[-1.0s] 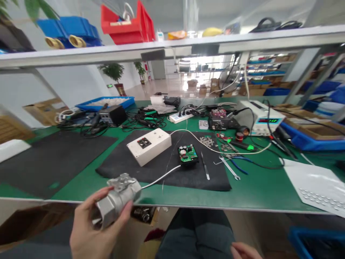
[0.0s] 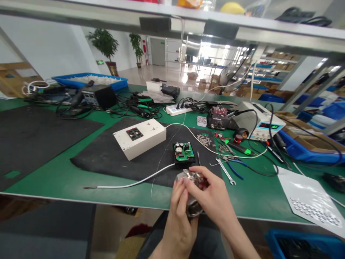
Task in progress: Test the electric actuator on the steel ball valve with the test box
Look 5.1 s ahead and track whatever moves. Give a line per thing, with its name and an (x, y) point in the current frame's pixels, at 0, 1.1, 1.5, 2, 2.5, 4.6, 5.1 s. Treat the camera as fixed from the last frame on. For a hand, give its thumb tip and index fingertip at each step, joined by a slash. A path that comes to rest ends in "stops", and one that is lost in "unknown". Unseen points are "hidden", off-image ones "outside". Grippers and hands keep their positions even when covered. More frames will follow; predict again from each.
steel ball valve: (193, 193) (194, 186) (193, 184) (187, 186) (188, 185) (199, 187) (199, 187)
left hand: (194, 205)/(188, 191) (200, 194)/(195, 175) (200, 194)/(196, 174) (201, 195)/(196, 175) (200, 195)/(197, 176) (194, 189)/(190, 174) (195, 189)/(191, 174)
right hand: (187, 180)/(189, 172) (214, 146)/(211, 145) (212, 159)/(208, 157) (198, 186)/(192, 184) (196, 187)/(194, 190) unknown

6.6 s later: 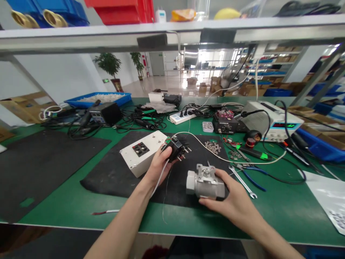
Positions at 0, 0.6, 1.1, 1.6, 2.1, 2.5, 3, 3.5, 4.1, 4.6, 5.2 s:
steel ball valve: (205, 184) (196, 179) (197, 181) (200, 181) (187, 185) (192, 174) (193, 166) (192, 165) (189, 163) stops
black electric actuator with green circuit board and white cable: (175, 148) (182, 158) (187, 163) (188, 165) (192, 166) (191, 150) (189, 145) stops
left hand: (173, 147)/(177, 143) (189, 172)/(179, 143) (193, 180)/(189, 148) (194, 185)/(191, 151) (174, 197)/(169, 169) (118, 197)/(123, 195) (90, 205)/(94, 197) (117, 188)/(119, 189) (132, 144)/(134, 147) (134, 143)/(137, 144) (136, 149)/(140, 150)
right hand: (201, 199)/(206, 174) (191, 189)/(193, 166) (190, 190)/(193, 167) (189, 194)/(196, 154) (188, 182)/(196, 151) (188, 157)/(193, 144) (188, 141)/(190, 149) unknown

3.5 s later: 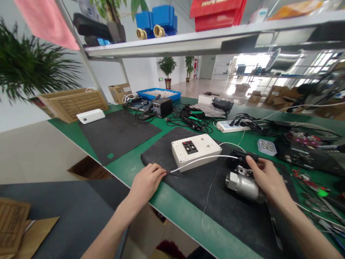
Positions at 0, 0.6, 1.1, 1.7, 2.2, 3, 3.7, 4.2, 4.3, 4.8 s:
left hand: (165, 172)/(165, 174) (190, 139)/(190, 142) (189, 138)/(190, 140) (188, 145)/(190, 146) (188, 145)/(189, 148) (188, 144)/(190, 146) (187, 143)/(188, 144) (186, 142)/(188, 145) (186, 142)/(188, 144) (183, 130)/(184, 132)

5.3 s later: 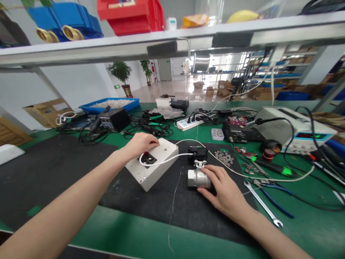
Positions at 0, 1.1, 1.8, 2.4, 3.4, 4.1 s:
steel ball valve: (200, 178) (203, 192) (210, 200) (200, 194) (207, 201) (207, 200)
black electric actuator with green circuit board and white cable: (198, 154) (202, 163) (196, 182) (195, 168) (203, 184) (204, 184)
left hand: (159, 145)/(159, 146) (195, 182)/(195, 170) (203, 208)/(194, 160) (193, 156)/(191, 153) (202, 169)/(206, 183) (197, 171)/(206, 185)
right hand: (201, 187)/(200, 171) (202, 205)/(209, 189) (200, 210)/(203, 184) (201, 202)/(202, 182) (200, 207)/(203, 189) (201, 207)/(202, 189)

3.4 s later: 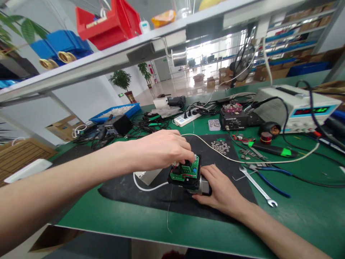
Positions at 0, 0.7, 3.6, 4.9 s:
steel ball valve: (201, 188) (200, 188) (194, 182) (192, 183)
black electric actuator with green circuit board and white cable: (185, 171) (185, 171) hidden (191, 157)

